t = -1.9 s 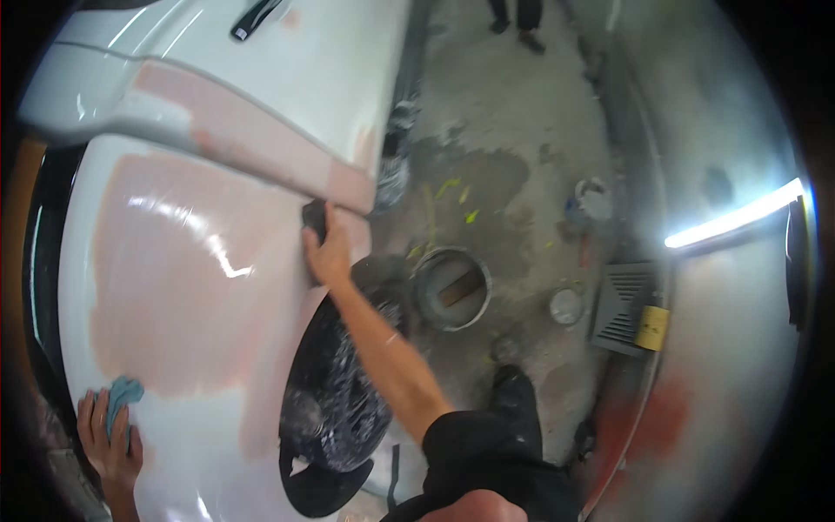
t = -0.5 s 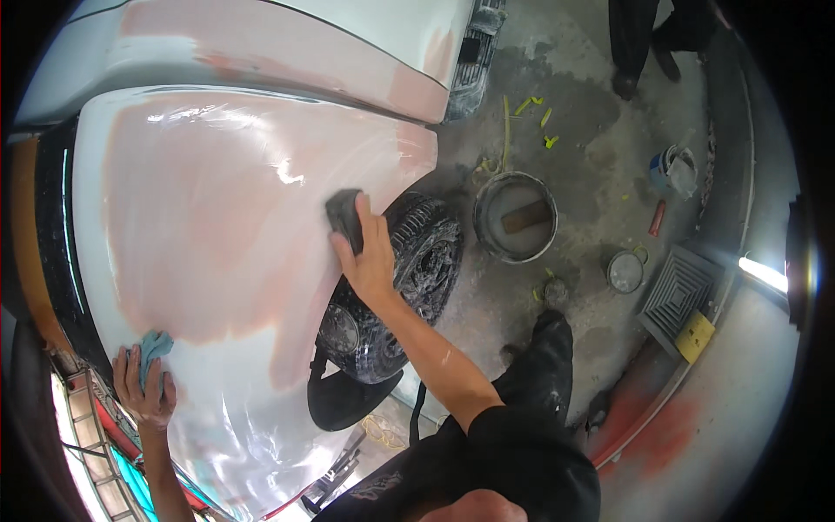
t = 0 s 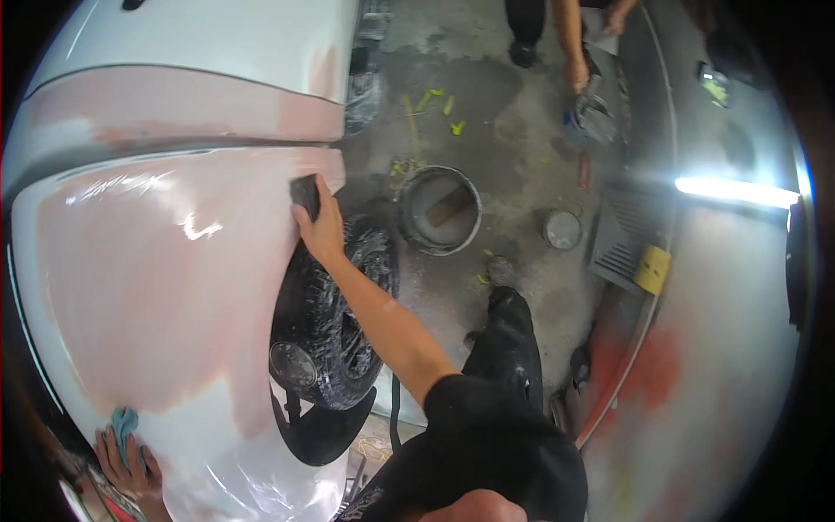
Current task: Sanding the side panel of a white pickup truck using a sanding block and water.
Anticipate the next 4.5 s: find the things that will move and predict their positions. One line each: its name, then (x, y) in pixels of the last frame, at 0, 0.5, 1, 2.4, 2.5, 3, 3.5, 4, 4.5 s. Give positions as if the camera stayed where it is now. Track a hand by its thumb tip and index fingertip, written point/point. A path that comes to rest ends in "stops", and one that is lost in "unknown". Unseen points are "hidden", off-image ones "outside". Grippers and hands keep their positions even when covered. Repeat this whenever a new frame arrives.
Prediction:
black sanding block with sandpaper: (305, 198) (272, 241) (235, 251) (192, 337) (194, 375) (222, 249) (284, 172) (282, 176) (229, 267)
right hand: (299, 207)/(322, 174) (268, 258)/(284, 216) (239, 276)/(242, 226) (211, 348)/(184, 315) (209, 372)/(180, 353) (222, 274)/(230, 223) (273, 182)/(294, 143) (274, 188)/(300, 152) (235, 282)/(243, 232)

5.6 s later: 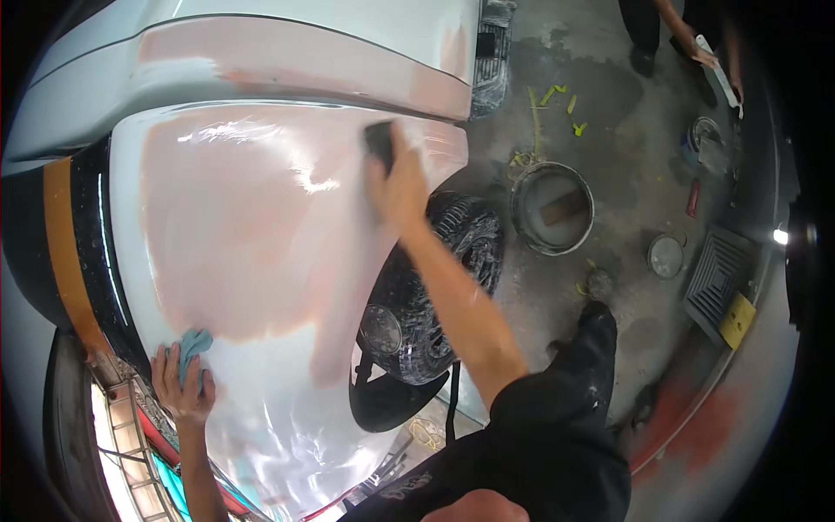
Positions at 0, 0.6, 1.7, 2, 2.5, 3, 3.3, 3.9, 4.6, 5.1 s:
black sanding block with sandpaper: (380, 147) (397, 170) (322, 221) (312, 342) (307, 350) (312, 315) (287, 352) (391, 139) (361, 298) (417, 196)
small blue cloth: (193, 348) (189, 348) (206, 322) (204, 316) (196, 334) (195, 335) (193, 320) (203, 326) (213, 341) (211, 352)
left hand: (201, 368)/(192, 353) (200, 367)/(191, 353) (201, 354)/(195, 337) (209, 351)/(199, 335) (206, 349)/(195, 333) (205, 349)/(195, 338) (200, 343)/(190, 331) (206, 357)/(197, 342) (209, 366)/(205, 355) (206, 370)/(201, 361)
right hand: (371, 161)/(400, 123) (393, 178)/(418, 138) (329, 244)/(335, 198) (324, 336)/(301, 319) (330, 324)/(323, 302) (316, 324)/(317, 293) (296, 342)/(274, 321) (367, 156)/(390, 111) (362, 294)/(367, 254) (410, 193)/(432, 157)

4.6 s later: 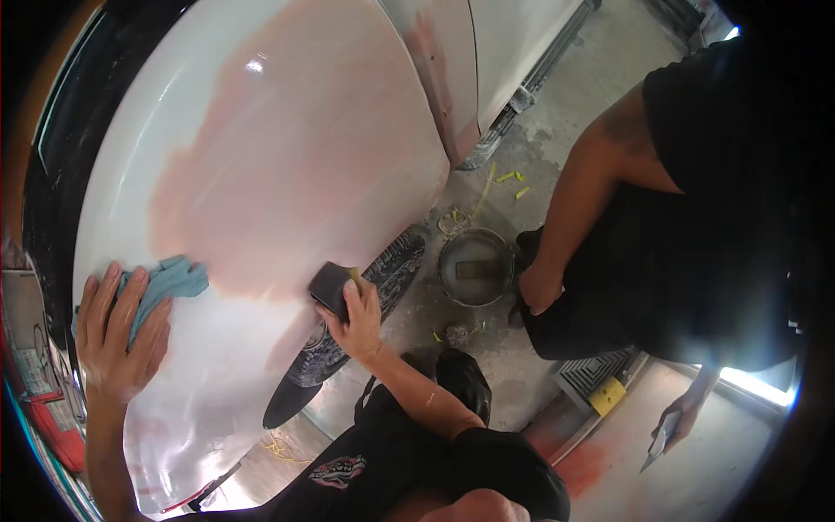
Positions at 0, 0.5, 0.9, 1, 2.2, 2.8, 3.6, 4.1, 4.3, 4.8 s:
black sanding block with sandpaper: (334, 290) (408, 217) (442, 248) (439, 278) (497, 348) (453, 323) (355, 378) (335, 388) (338, 391) (342, 388)
small blue cloth: (167, 283) (156, 297) (164, 276) (244, 250) (272, 318) (379, 353) (349, 391) (331, 400) stops
left hand: (147, 316)/(154, 300) (138, 319)/(142, 306) (176, 324)/(177, 283) (223, 297)/(242, 258) (297, 344)/(304, 331) (390, 356)/(379, 327) (352, 395)/(364, 381) (331, 396)/(341, 379) (336, 398)/(344, 384) (341, 404)/(339, 384)
right hand: (333, 286)/(361, 251) (403, 212)/(437, 193) (444, 236)/(459, 227) (433, 262)/(447, 252) (497, 337)/(508, 328) (457, 301)/(450, 298) (357, 388)/(360, 378) (342, 402)/(334, 381) (344, 406)/(342, 383) (345, 415)/(347, 377)

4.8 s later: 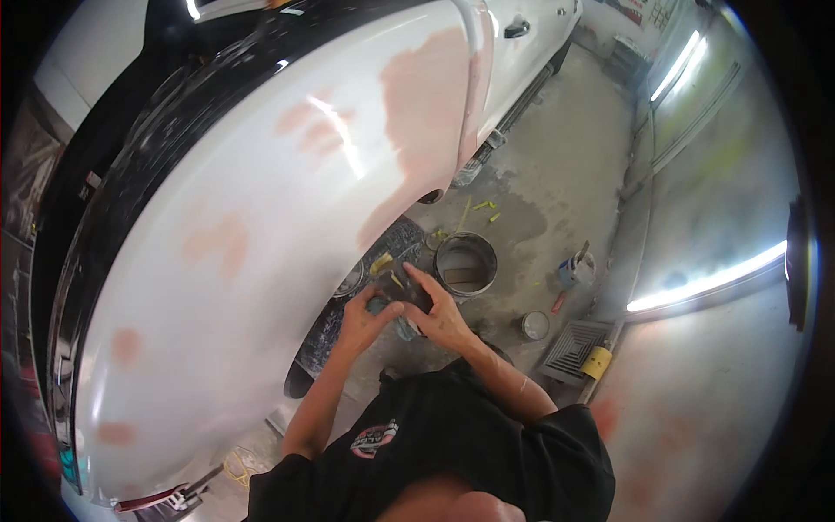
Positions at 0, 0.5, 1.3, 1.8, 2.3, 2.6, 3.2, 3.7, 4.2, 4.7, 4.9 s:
black sanding block with sandpaper: (399, 282) (451, 181) (446, 150) (435, 115) (422, 59) (432, 57) (433, 57) (420, 116) (418, 139) (387, 149) (425, 138)
small blue cloth: (377, 305) (371, 74) (366, 33) (369, 37) (367, 39) (375, 47) (374, 44) (356, 3) (381, 33) (381, 34) (378, 28)
left hand: (395, 301)/(390, 289) (364, 91)/(378, 72) (361, 35)/(373, 18) (363, 37)/(377, 21) (361, 50)/(378, 34) (369, 53)/(383, 38) (371, 52)/(388, 38) (377, 44)/(393, 30) (384, 36)/(393, 25) (382, 35)/(390, 24) (381, 30)/(389, 19)
right hand: (402, 307)/(408, 265) (441, 188)/(459, 176) (437, 155)/(456, 142) (435, 128)/(440, 106) (429, 87)/(426, 64) (438, 77)/(431, 52) (438, 79)/(439, 54) (411, 131)/(427, 98) (406, 146)/(426, 134) (383, 160)/(403, 141) (419, 142)/(436, 134)

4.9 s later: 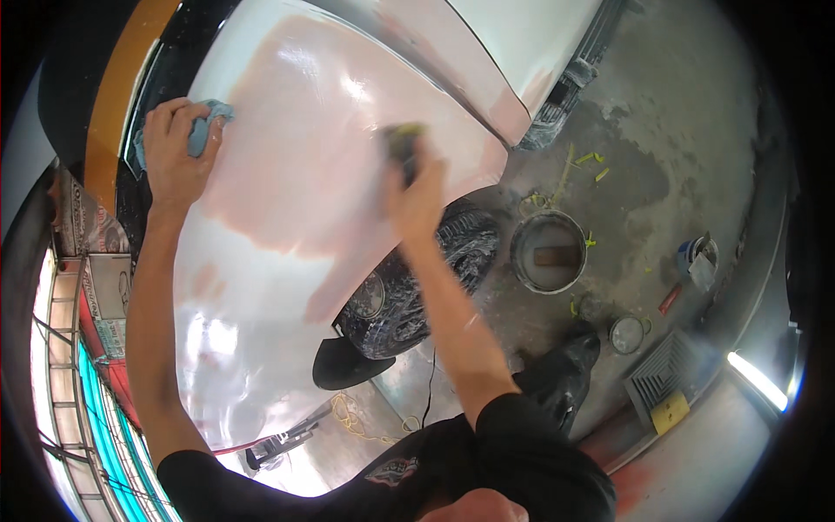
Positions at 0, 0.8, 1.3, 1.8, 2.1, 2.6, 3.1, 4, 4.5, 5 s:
black sanding block with sandpaper: (403, 154) (396, 161) (289, 263) (302, 255) (421, 157) (347, 211) (301, 195) (471, 139) (438, 143) (479, 166)
small blue cloth: (202, 127) (198, 132) (206, 127) (213, 120) (220, 117) (232, 107) (219, 111) (211, 115) (194, 126) (207, 120)
left hand: (215, 115)/(205, 104) (206, 122)/(200, 109) (214, 121)/(205, 109) (224, 114)/(212, 103) (232, 119)/(220, 102) (239, 110)/(223, 94) (226, 105)/(214, 94) (210, 109)/(204, 95) (198, 119)/(192, 103) (220, 116)/(202, 94)
right hand: (391, 166)/(421, 139) (410, 160)/(442, 134) (292, 261)/(308, 234) (305, 253)/(315, 218) (383, 197)/(387, 161) (329, 241)/(294, 247) (302, 213)/(261, 212) (454, 133)/(483, 112) (448, 146)/(478, 125) (484, 156)/(501, 146)

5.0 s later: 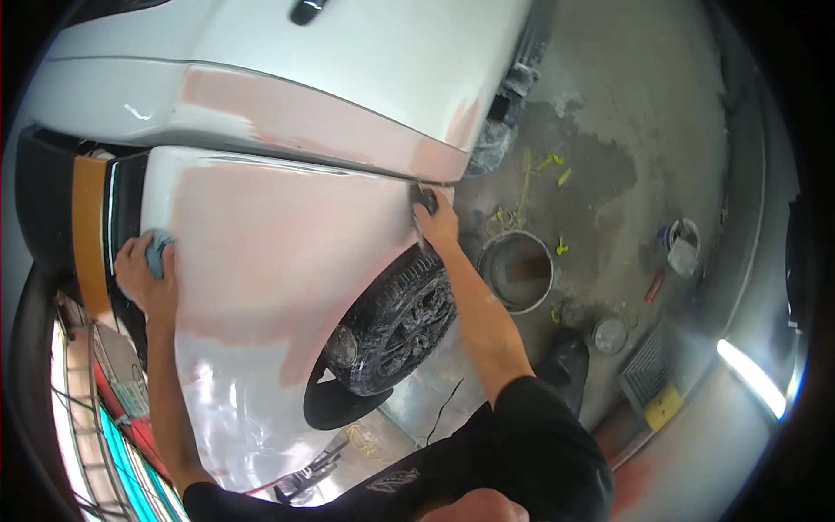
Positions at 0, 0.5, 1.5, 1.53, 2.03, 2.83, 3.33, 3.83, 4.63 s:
black sanding block with sandpaper: (424, 205) (520, 295) (645, 282) (638, 272) (533, 284) (517, 264) stops
small blue cloth: (157, 251) (305, 207) (504, 308) (507, 306) (521, 298) hidden hidden hidden hidden
left hand: (166, 244)/(146, 230) (345, 194)/(345, 176) (509, 293)/(500, 293) (509, 293)/(501, 293) (525, 293)/(514, 291) (516, 262)/(502, 257) (488, 268)/(472, 265) (531, 358)/(518, 359) (532, 361)/(519, 358)
right hand: (417, 204)/(435, 186) (511, 295)/(525, 273) (638, 271)/(649, 264) (625, 267)/(636, 258) (529, 280)/(533, 264) (523, 259)/(514, 243) (544, 206)/(540, 189) (639, 290)/(638, 295) (684, 272)/(670, 276)

